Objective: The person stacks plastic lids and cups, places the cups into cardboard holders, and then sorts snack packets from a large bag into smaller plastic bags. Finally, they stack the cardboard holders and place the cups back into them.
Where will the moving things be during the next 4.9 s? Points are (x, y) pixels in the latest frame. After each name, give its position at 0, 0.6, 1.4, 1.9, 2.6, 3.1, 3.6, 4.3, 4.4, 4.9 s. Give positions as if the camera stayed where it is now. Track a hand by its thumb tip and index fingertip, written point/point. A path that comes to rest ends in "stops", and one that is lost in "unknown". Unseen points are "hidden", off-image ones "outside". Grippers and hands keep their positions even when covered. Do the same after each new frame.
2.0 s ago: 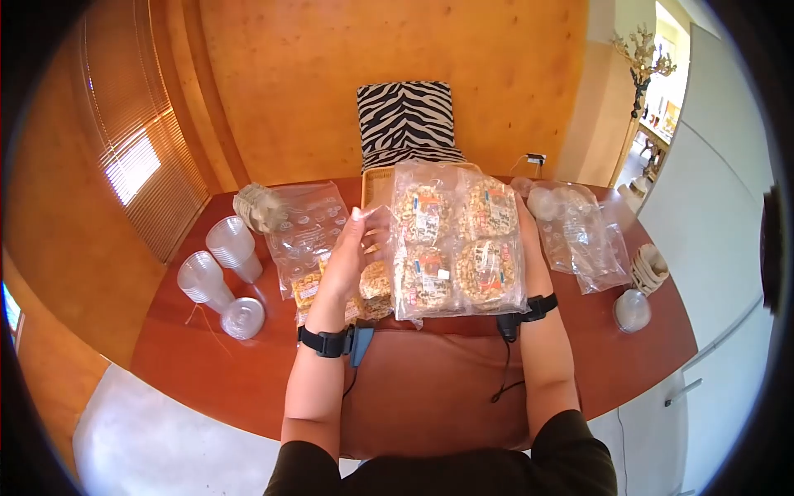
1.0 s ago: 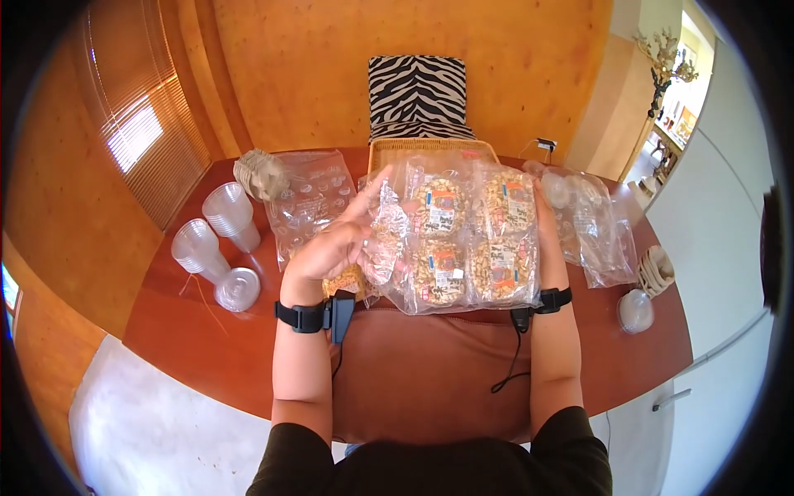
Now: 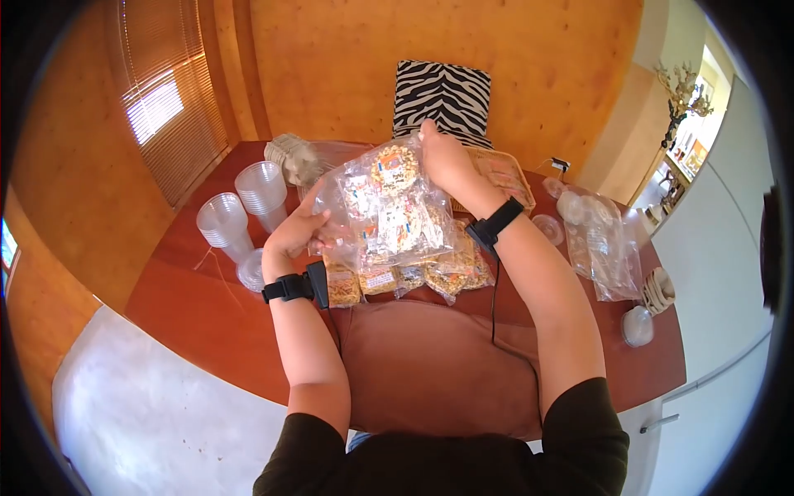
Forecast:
clear printed zip bag: (385, 208) (356, 182) (526, 173) (614, 235) (617, 244) stops
clear printed zip bag with white slider: (499, 177) (499, 177) (499, 177) (499, 177) (499, 177) (500, 178) (507, 156) (463, 192) (480, 207) (477, 212)
left hand: (330, 211)/(323, 187) (315, 207)/(316, 204) (336, 206)/(326, 189) (375, 227)/(374, 200) (387, 233)/(383, 216) (388, 230)/(381, 204) (425, 216)/(414, 188) (461, 207)/(448, 176) (465, 210)/(450, 177) (446, 198)/(432, 171)
right hand: (426, 140)/(429, 136) (352, 89)/(352, 97) (603, 143)/(594, 140) (644, 272)/(656, 274) (552, 215)/(558, 213) (491, 190)/(511, 184) (531, 180)/(527, 174) (510, 237)/(537, 198) (516, 237)/(543, 194) (526, 233)/(538, 200)

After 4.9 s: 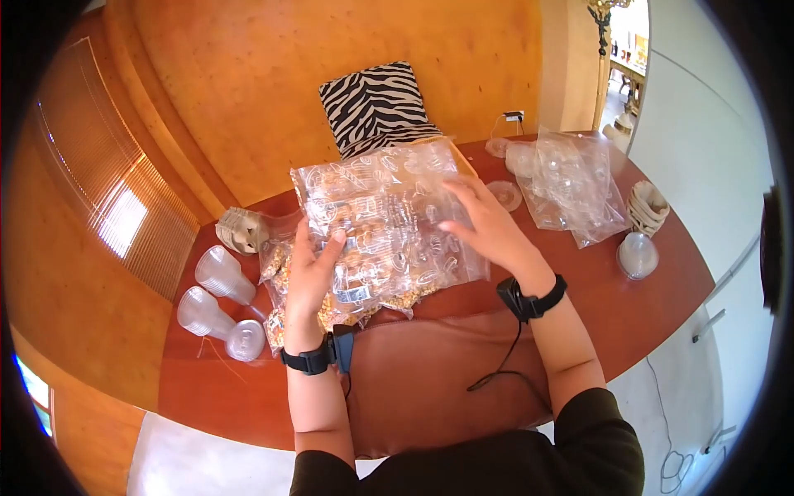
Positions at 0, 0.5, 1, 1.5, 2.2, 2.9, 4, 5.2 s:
clear printed zip bag with white slider: (387, 226) (412, 245) (418, 239) (380, 211) (375, 193) (419, 146) (399, 181) (527, 257)
left hand: (340, 231)/(325, 208) (367, 209)/(367, 198) (399, 160)/(390, 172) (300, 140)/(307, 151) (274, 210)/(286, 194) (322, 203)/(305, 178) (406, 205)/(377, 172) (491, 352)/(508, 316)
right hand: (447, 224)/(446, 184) (462, 228)/(462, 230) (471, 227)/(468, 229) (462, 232)/(460, 228) (468, 242)/(477, 207) (499, 167)/(488, 174) (461, 228)/(441, 191) (505, 200)/(507, 188)

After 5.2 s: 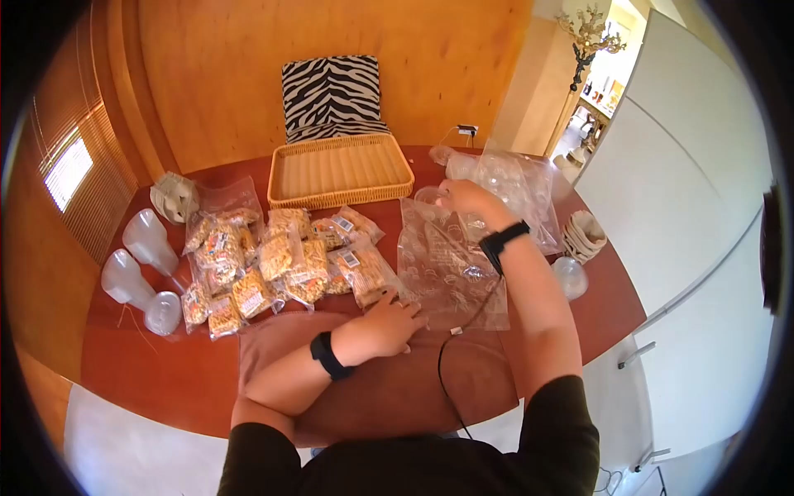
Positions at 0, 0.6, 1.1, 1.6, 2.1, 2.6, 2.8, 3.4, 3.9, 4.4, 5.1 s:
clear printed zip bag with white slider: (452, 264) (437, 259) (438, 258) (447, 262) (439, 266) (452, 268) (452, 268) (452, 268) (452, 268) (449, 262) (440, 185)
clear round plastic lid: (429, 197) (431, 192) (449, 166) (428, 172) stops
square yellow snack packet: (275, 254) (275, 254) (275, 254) (275, 254) (275, 254) (274, 257) (273, 254) (385, 257) (512, 201) (502, 192) (459, 249)
left hand: (405, 353)/(425, 319) (406, 351)/(419, 325) (408, 354)/(420, 325) (408, 355)/(420, 326) (410, 352)/(420, 326) (246, 228)/(244, 206) (255, 229)/(246, 209) (390, 250)/(383, 185) (464, 274)/(454, 216) (427, 299)/(425, 288) (414, 220)/(407, 219)
right hand: (438, 205)/(442, 194) (433, 205)/(435, 184) (459, 167)/(462, 157) (430, 184)/(433, 174) (432, 267)/(432, 244) (283, 245)/(305, 222) (286, 249)/(297, 241) (392, 273)/(403, 223) (525, 195)/(524, 178) (520, 193)/(519, 179) (467, 236)/(468, 226)

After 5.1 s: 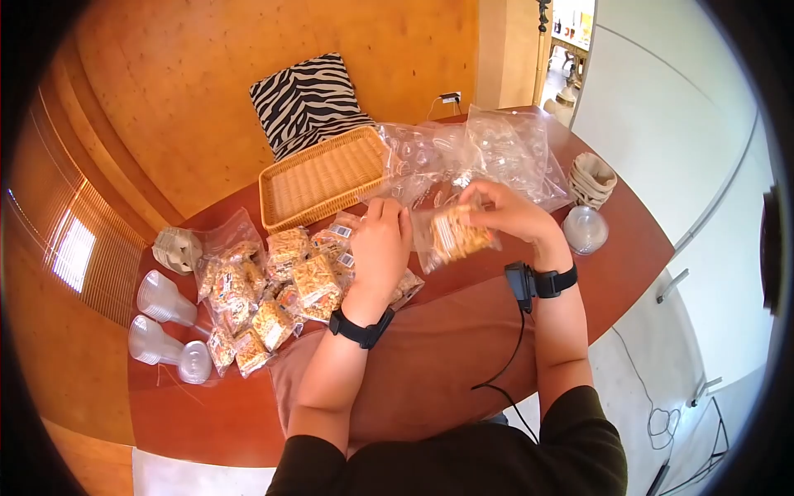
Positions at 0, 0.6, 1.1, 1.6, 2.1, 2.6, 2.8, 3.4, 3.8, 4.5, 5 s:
clear printed zip bag with white slider: (424, 167) (394, 229) (457, 227) (461, 238) (454, 230) (461, 232) (465, 234) (453, 238) (453, 238) (451, 233) (483, 259)
square yellow snack packet: (458, 232) (437, 218) (464, 228) (457, 228) (444, 196) (448, 202) stops
square yellow snack packet: (315, 280) (315, 280) (315, 280) (315, 280) (315, 280) (315, 280) (315, 280) (308, 278) (347, 260) (486, 273) (473, 263)
left hand: (404, 213)/(398, 213) (472, 255)/(471, 248) (497, 288)/(494, 271) (453, 322)/(459, 279) (447, 319)/(450, 275) (445, 307)/(448, 267) (406, 257)/(407, 224) (308, 242)/(300, 227) (302, 204)/(299, 193) (433, 266)/(434, 254) (445, 256)/(444, 224)
right hand: (464, 216)/(464, 203) (447, 209)/(450, 200) (472, 226)/(478, 212) (489, 270)/(464, 242) (441, 239)/(447, 209) (462, 254)/(454, 219) (501, 269)/(504, 254) (320, 299)/(307, 260) (348, 294)/(351, 243) (490, 268)/(485, 264) (477, 262)/(466, 252)

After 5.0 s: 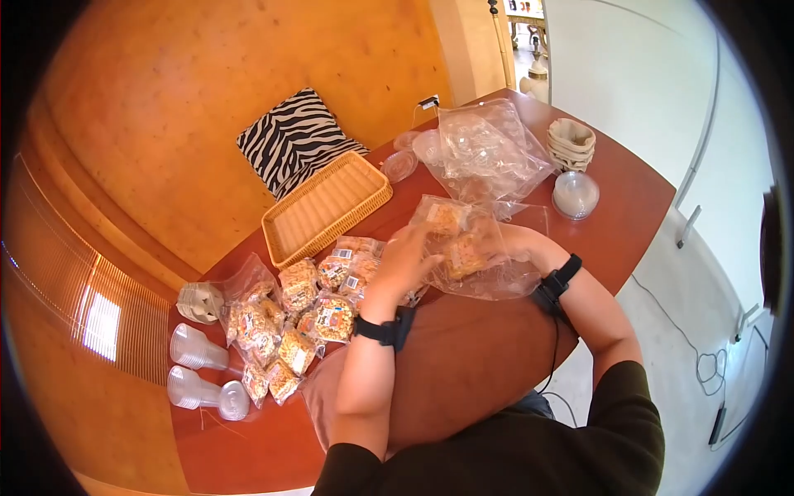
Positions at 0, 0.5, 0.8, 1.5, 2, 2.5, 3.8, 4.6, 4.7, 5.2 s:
clear printed zip bag with white slider: (474, 248) (464, 249) (465, 248) (447, 253) (444, 255) (452, 251) (465, 246) stops
square yellow snack packet: (466, 254) (429, 255) (415, 254) (408, 249) stops
square yellow snack packet: (298, 283) (298, 283) (298, 283) (298, 283) (304, 276) (359, 235) (481, 234) (466, 223) (466, 223) (461, 214)
left hand: (438, 254)/(430, 225) (395, 281)/(389, 241) (398, 284)/(397, 242) (364, 263)/(364, 237) (316, 291)/(292, 267) (351, 239)/(338, 232) (418, 277)/(426, 262) (407, 280)/(427, 266) (406, 279)/(426, 266) (408, 259)/(425, 239)
right hand: (468, 251)/(459, 245) (452, 256)/(447, 238) (446, 255)/(437, 243) (471, 267)/(460, 258) (483, 218)/(487, 217) (478, 238)/(472, 226) (506, 251)/(485, 220) (481, 259)/(480, 246) (481, 255)/(479, 241) (484, 255)/(479, 237)

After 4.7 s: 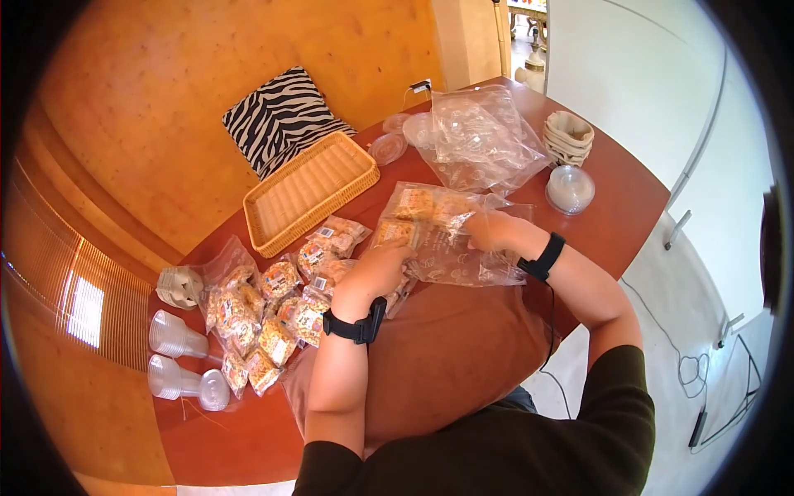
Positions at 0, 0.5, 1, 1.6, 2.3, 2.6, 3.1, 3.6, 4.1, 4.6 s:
square yellow snack packet: (252, 299) (252, 299) (252, 299) (247, 299) (250, 302) (248, 266) (362, 219) (452, 183) (467, 207) (474, 210)
left hand: (392, 268)/(413, 254) (394, 246)/(413, 227) (354, 247)/(362, 227) (237, 286)/(225, 268) (266, 314)/(243, 285) (249, 280)/(224, 233) (356, 245)/(323, 190) (437, 184)/(412, 167) (441, 192)/(440, 184) (440, 184)/(442, 198)
right hand: (470, 245)/(468, 230) (473, 246)/(469, 226) (515, 227)/(510, 220) (359, 323)/(333, 299) (365, 320)/(339, 297) (331, 307)/(317, 272) (366, 223)/(365, 197) (479, 199)/(462, 175) (494, 182)/(481, 178) (504, 173)/(487, 181)

